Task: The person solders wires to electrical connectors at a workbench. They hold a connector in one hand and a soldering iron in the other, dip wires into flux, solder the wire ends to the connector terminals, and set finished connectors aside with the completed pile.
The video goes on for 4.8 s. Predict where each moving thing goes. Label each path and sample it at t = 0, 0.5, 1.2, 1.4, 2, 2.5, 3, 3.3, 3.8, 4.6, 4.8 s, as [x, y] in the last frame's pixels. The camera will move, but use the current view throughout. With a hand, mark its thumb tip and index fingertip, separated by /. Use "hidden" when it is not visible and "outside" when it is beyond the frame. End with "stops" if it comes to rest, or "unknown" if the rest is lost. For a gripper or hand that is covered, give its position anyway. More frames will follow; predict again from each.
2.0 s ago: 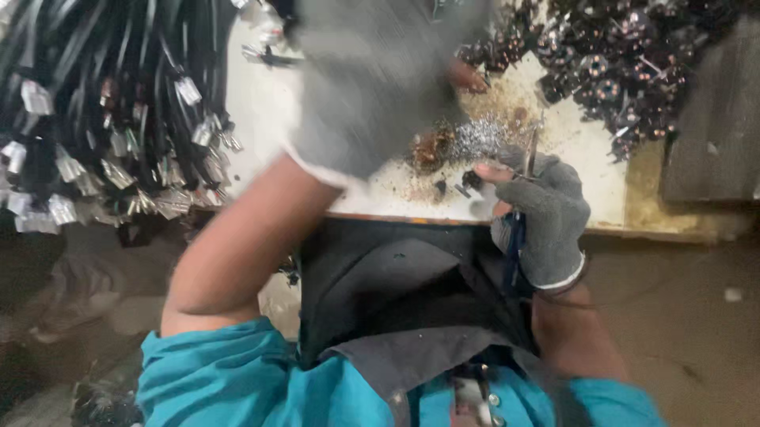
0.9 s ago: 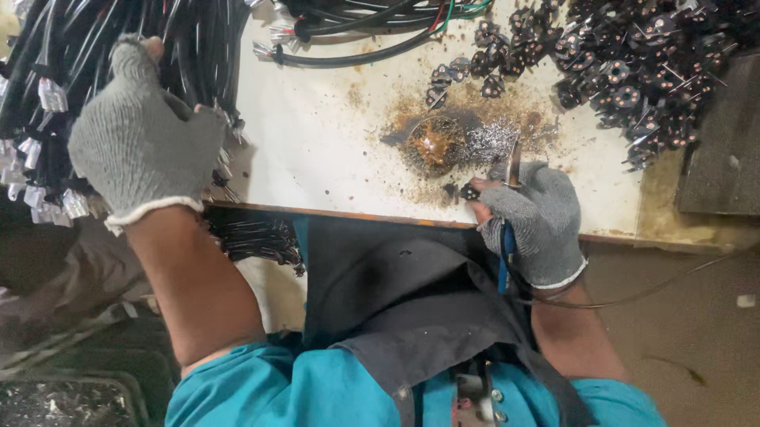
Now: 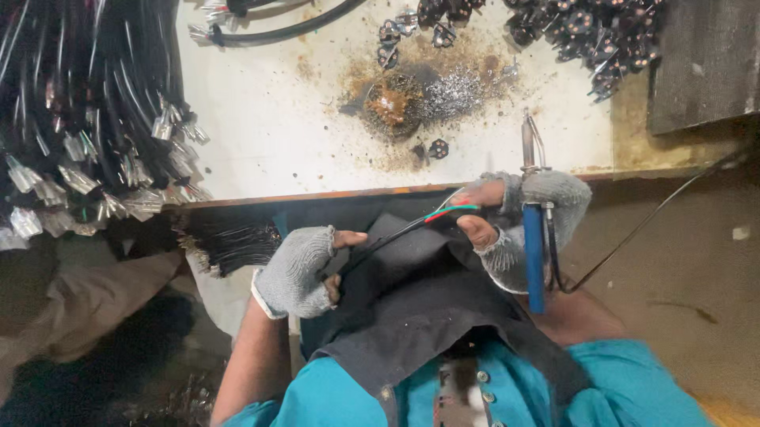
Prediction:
blue-handled soldering iron: [532, 211] [494, 228] [485, 244] [503, 230] [494, 205] [499, 203] [499, 162] [490, 162] [473, 183] [485, 192] [485, 200]
black cable with colored wires: [386, 241] [411, 236] [406, 223] [401, 228] [407, 214] [402, 225] [337, 127] [343, 126] [338, 152] [401, 175] [405, 174]
round black connector: [438, 149] [438, 149] [438, 149] [438, 149] [438, 149] [438, 149] [438, 148] [439, 147] [431, 163] [421, 163] [423, 163]
left hand: [334, 275]/[359, 229] [415, 249]/[413, 207] [429, 233]/[413, 205] [425, 239]/[419, 198] [421, 224]/[410, 212] [425, 221]/[411, 213] [364, 125]/[349, 126] [368, 128]/[356, 126] [368, 146]/[355, 148] [410, 176]/[404, 170] [412, 178]/[406, 169]
right hand: [458, 212]/[466, 198] [428, 233]/[428, 226] [435, 221]/[442, 230] [432, 226]/[443, 219] [426, 217]/[433, 203] [427, 206]/[436, 202] [450, 150]/[456, 134] [444, 156]/[452, 139] [428, 174]/[435, 155] [455, 206]/[467, 166] [454, 210]/[467, 181]

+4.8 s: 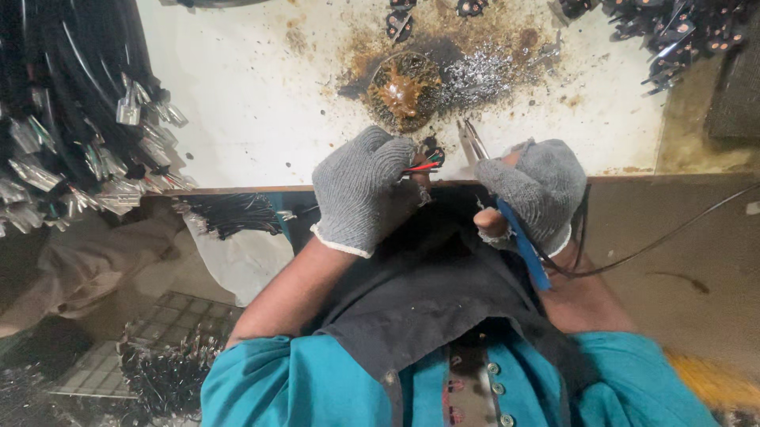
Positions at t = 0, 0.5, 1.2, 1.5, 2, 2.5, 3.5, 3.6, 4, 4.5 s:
blue-handled soldering iron: [502, 204] [496, 222] [488, 222] [503, 225] [488, 223] [492, 224] [497, 163] [496, 160] [515, 164] [537, 187]
black cable with colored wires: [413, 168] [413, 165] [417, 167] [417, 166] [417, 167] [419, 166] [419, 167] [420, 168] [418, 178] [405, 193]
left hand: [421, 173]/[415, 163] [422, 171]/[413, 158] [424, 178]/[415, 159] [421, 176]/[414, 159] [423, 178]/[414, 159] [424, 172]/[413, 161] [425, 174]/[415, 156] [427, 173]/[414, 158] [430, 182]/[423, 158] [431, 198]/[423, 192]
right hand: [466, 214]/[483, 177] [465, 207]/[465, 198] [460, 198]/[467, 199] [474, 213]/[478, 198] [462, 212]/[477, 227] [463, 202]/[477, 204] [431, 170]/[444, 153] [427, 175]/[440, 155] [432, 178]/[456, 165] [454, 193]/[459, 181]

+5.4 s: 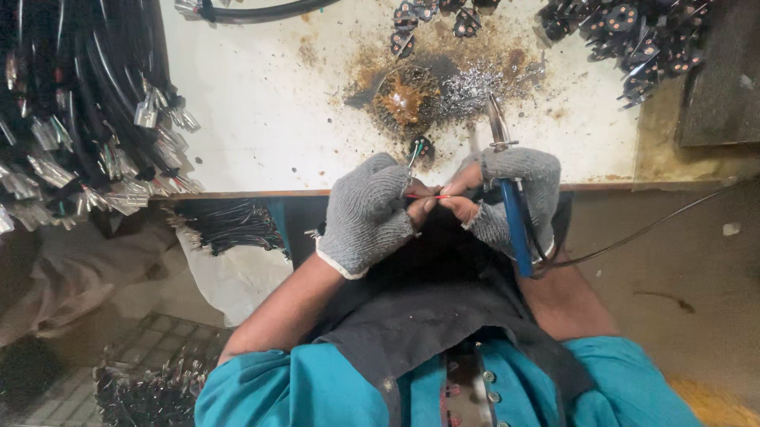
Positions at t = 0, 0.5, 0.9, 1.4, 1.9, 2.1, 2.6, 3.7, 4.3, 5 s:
blue-handled soldering iron: [509, 187] [510, 187] [506, 198] [512, 174] [505, 170] [503, 170] [502, 170] [500, 170] [509, 191] [485, 183]
black cable with colored wires: [411, 197] [410, 197] [409, 200] [338, 118] [347, 118] [347, 117] [346, 118] [347, 117] [398, 213] [397, 181]
round black connector: [420, 147] [423, 151] [407, 153] [341, 61] [352, 65] [343, 58] [350, 63] [349, 64] [434, 185] [418, 169]
left hand: [431, 207]/[423, 196] [431, 207]/[419, 200] [428, 209]/[418, 203] [359, 115]/[348, 117] [368, 116]/[356, 114] [368, 116]/[355, 114] [367, 111]/[357, 116] [367, 113]/[356, 117] [418, 231]/[405, 226] [410, 192]/[398, 179]
right hand: [441, 196]/[452, 188] [440, 194]/[449, 185] [437, 210]/[447, 196] [457, 155]/[465, 154] [449, 155]/[462, 155] [448, 154]/[459, 156] [448, 156]/[454, 154] [446, 157]/[458, 156] [432, 196]/[446, 163] [425, 184]/[440, 160]

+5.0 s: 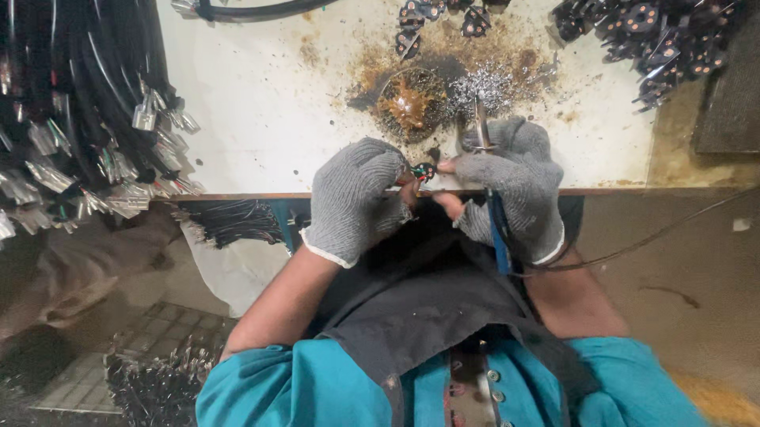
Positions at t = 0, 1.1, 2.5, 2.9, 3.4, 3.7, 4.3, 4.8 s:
blue-handled soldering iron: [492, 190] [495, 222] [480, 233] [484, 238] [480, 241] [483, 240] [497, 195] [493, 210]
black cable with colored wires: [401, 184] [414, 173] [418, 172] stops
left hand: [415, 195]/[402, 182] [419, 174]/[408, 174] [421, 179]/[410, 175] [421, 198]/[411, 184] [421, 190]/[414, 173] [420, 186]/[416, 171] [423, 179]/[413, 175] [421, 190]/[410, 181]
right hand: [430, 189]/[445, 166] [452, 235]/[462, 190] [451, 221]/[456, 220] [460, 228]/[455, 216] [458, 229]/[455, 224] [459, 225]/[455, 213] [469, 168]/[467, 170] [449, 201]/[452, 180]

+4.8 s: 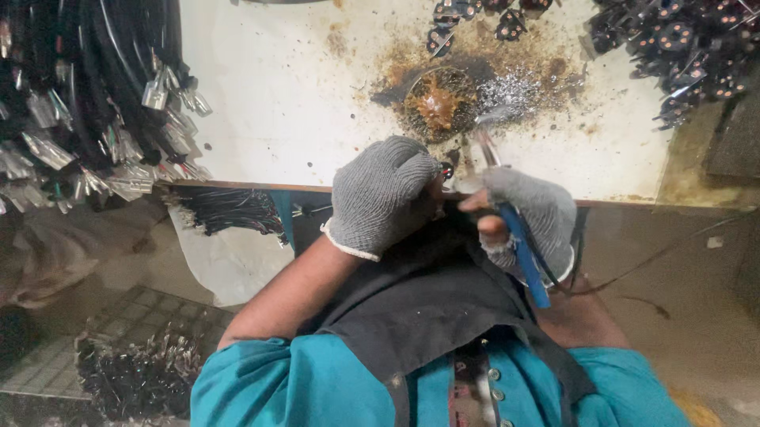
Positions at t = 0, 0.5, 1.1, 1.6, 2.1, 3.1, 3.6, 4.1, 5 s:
blue-handled soldering iron: [511, 217] [503, 247] [510, 231] [523, 193] [514, 183] [595, 94] [557, 35] [520, 196] [487, 190]
round black connector: hidden hidden hidden hidden hidden hidden hidden [473, 185] [474, 152]
left hand: [436, 192]/[427, 182] [438, 194]/[428, 182] [438, 186]/[427, 181] [439, 175]/[429, 174] stops
right hand: [466, 205]/[470, 184] [472, 230]/[473, 220] [479, 213]/[483, 200] [478, 175]/[480, 170] [464, 181]/[461, 168] [521, 84]/[578, 51] [519, 39]/[541, 24] [482, 171]/[504, 156] [470, 180]/[459, 164]

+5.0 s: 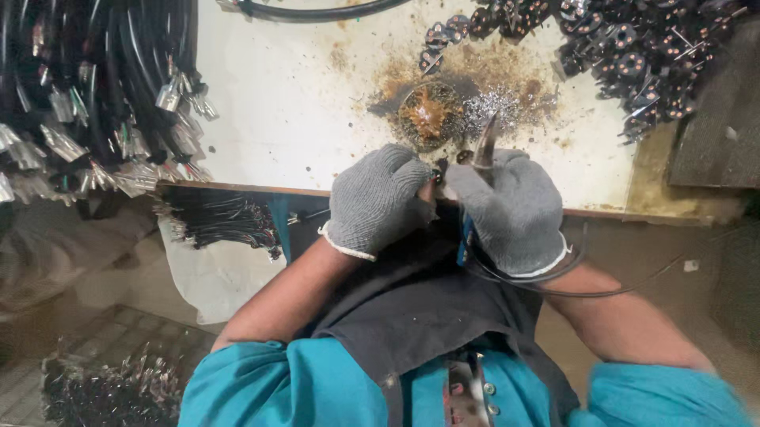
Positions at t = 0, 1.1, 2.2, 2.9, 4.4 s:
blue-handled soldering iron: [474, 193] [498, 196] [489, 202] [485, 192] [534, 242]
round black connector: [464, 157] [464, 157] hidden [445, 169] [447, 170]
left hand: [428, 182]/[421, 181] [429, 189]/[414, 185] [560, 135]/[651, 46] [190, 56]/[151, 45] [444, 249]/[439, 240]
right hand: [458, 186]/[448, 169] [432, 206]/[454, 160] [479, 184]/[487, 151] [448, 186]/[456, 161] [456, 236]/[468, 231]

